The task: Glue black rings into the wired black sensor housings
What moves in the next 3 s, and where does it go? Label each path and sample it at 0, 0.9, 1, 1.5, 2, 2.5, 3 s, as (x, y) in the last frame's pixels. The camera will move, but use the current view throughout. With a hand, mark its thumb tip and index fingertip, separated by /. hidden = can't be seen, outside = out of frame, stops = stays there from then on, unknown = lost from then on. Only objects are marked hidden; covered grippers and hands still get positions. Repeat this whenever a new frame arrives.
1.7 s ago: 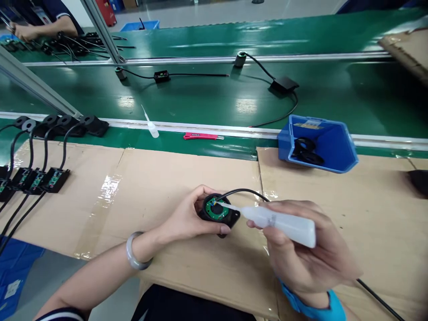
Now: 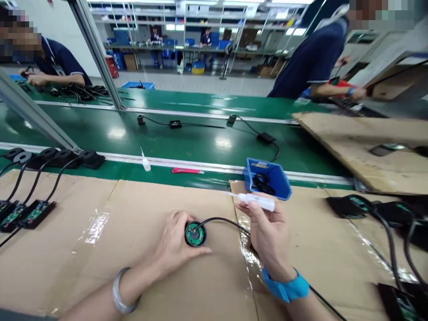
white glue bottle: (257, 202) (214, 170) stops
left hand: (212, 251)/(194, 225) (201, 249)/(203, 223) (201, 250)/(203, 224) (197, 246)/(203, 223) (194, 228)/(194, 211) (200, 223)/(206, 207) (199, 240)/(201, 229)
right hand: (250, 201)/(254, 196) (210, 203)/(210, 202) (210, 217)/(210, 220) (221, 215)/(221, 218) (248, 170)/(252, 170) (198, 235)/(193, 214) (216, 225)/(215, 229)

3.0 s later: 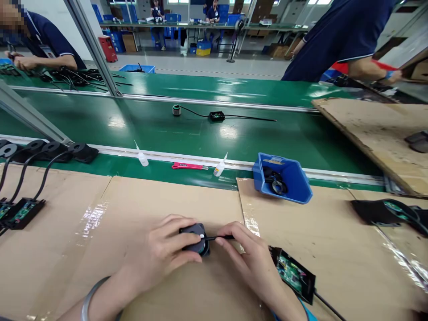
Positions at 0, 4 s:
wired black sensor housing: (196, 242) (180, 217)
black ring: (192, 235) (178, 210)
left hand: (200, 255)/(202, 242) (181, 221)/(185, 220)

